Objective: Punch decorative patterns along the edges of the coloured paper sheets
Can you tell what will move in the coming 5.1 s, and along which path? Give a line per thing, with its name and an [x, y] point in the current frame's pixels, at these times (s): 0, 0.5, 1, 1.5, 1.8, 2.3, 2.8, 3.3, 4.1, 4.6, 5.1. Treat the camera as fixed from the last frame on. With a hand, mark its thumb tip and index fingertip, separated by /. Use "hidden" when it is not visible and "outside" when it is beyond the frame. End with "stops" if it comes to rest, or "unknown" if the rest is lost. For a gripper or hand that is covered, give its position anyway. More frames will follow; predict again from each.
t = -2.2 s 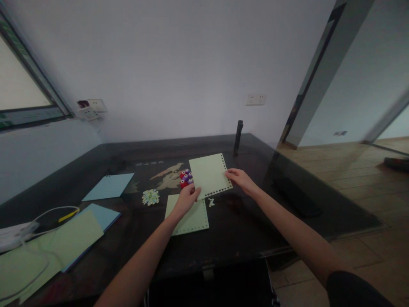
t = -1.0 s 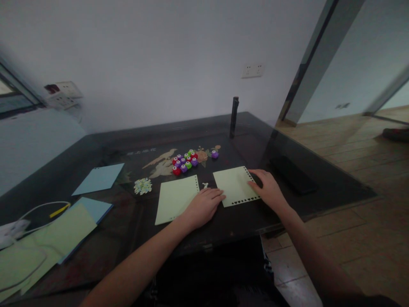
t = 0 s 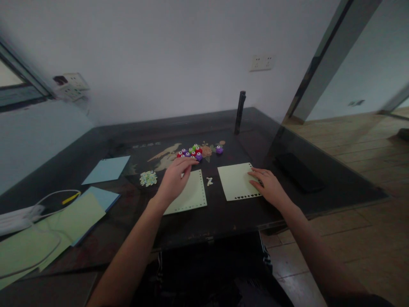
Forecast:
light green punched paper sheet: [189, 193] [189, 193] [189, 193] [177, 193] [178, 193] [178, 194] [177, 176] [183, 173] [175, 164] stops
left hand: [189, 168]/[198, 165] [173, 177]/[175, 171] [178, 185]/[176, 174] [178, 185]/[176, 174] [178, 185]/[176, 174] [178, 185]/[175, 175] [172, 172]/[173, 171] [177, 177]/[178, 181] [173, 172]/[173, 176] stops
right hand: [251, 180]/[248, 173] [199, 177]/[196, 168] [194, 180]/[195, 171] [196, 170]/[193, 171] [196, 170]/[193, 170] [196, 174]/[193, 173] [201, 159]/[202, 157] [206, 152]/[207, 150] [196, 167]/[197, 166] [196, 172]/[195, 169] [196, 171]/[196, 169]

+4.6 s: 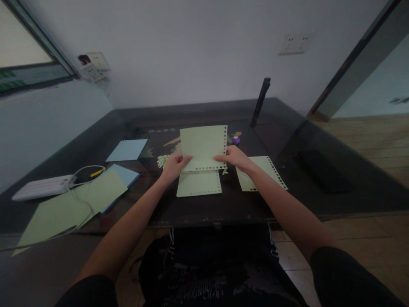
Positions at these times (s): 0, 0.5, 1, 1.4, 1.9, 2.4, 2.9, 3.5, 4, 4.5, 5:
light green punched paper sheet: [204, 148] [204, 148] [204, 149] [205, 148] [204, 149] [204, 148] [205, 148] [224, 131] [249, 126] [247, 126] [244, 128]
left hand: [191, 157]/[190, 163] [192, 157]/[191, 162] [192, 157]/[192, 161] [192, 158]/[191, 162] [192, 158]/[191, 162] [192, 158]/[192, 161] [192, 157]/[190, 163] [189, 154]/[194, 160] [197, 157]/[199, 159] [196, 145]/[197, 143] [201, 145]/[199, 143]
right hand: [214, 159]/[213, 157] [214, 158]/[213, 157] [214, 158]/[214, 157] [214, 158]/[213, 157] [214, 158]/[213, 157] [214, 158]/[213, 157] [215, 157]/[213, 157] [229, 144]/[228, 143] [249, 142]/[248, 142] [247, 145]/[247, 144] [246, 145]/[245, 144]

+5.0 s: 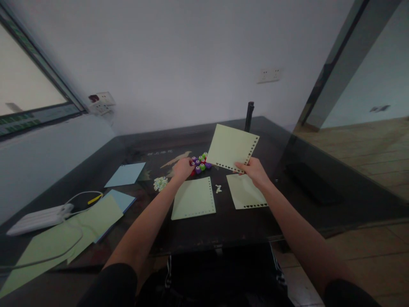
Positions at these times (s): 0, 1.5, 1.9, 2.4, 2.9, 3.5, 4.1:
light green punched paper sheet: [231, 148] [227, 147] [226, 150] [226, 152] [226, 153] stops
small purple craft punch: [192, 163] [210, 171] stops
left hand: [195, 165]/[193, 163] [212, 171]/[210, 168] stops
right hand: [235, 164]/[234, 162] [229, 165]/[229, 164] [228, 167]/[227, 166] stops

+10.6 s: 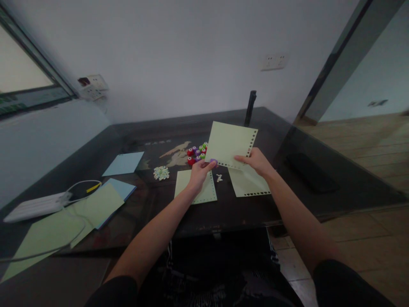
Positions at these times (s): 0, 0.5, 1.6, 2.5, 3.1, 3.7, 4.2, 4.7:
light green punched paper sheet: [231, 144] [232, 144] [237, 138] [238, 138] [260, 121] [262, 148] [252, 155] [249, 163]
small purple craft punch: [213, 162] [215, 162] [214, 166] [218, 165] [221, 165] [232, 153] hidden hidden
right hand: [235, 158]/[233, 154] [236, 157]/[235, 150] [240, 153]/[239, 147] [240, 153]/[240, 147] [260, 138]/[260, 132] [274, 155]/[272, 151] [267, 159]/[267, 154] [261, 166]/[261, 159]

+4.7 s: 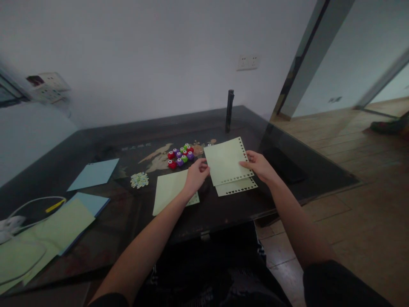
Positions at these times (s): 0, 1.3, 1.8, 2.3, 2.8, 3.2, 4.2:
light green punched paper sheet: [228, 161] [231, 176] stops
left hand: [209, 169]/[209, 162] [213, 178]/[217, 173] [214, 179]/[217, 175] [214, 179]/[217, 176] [214, 179]/[217, 177] [214, 179]/[217, 177] [214, 174]/[216, 172]

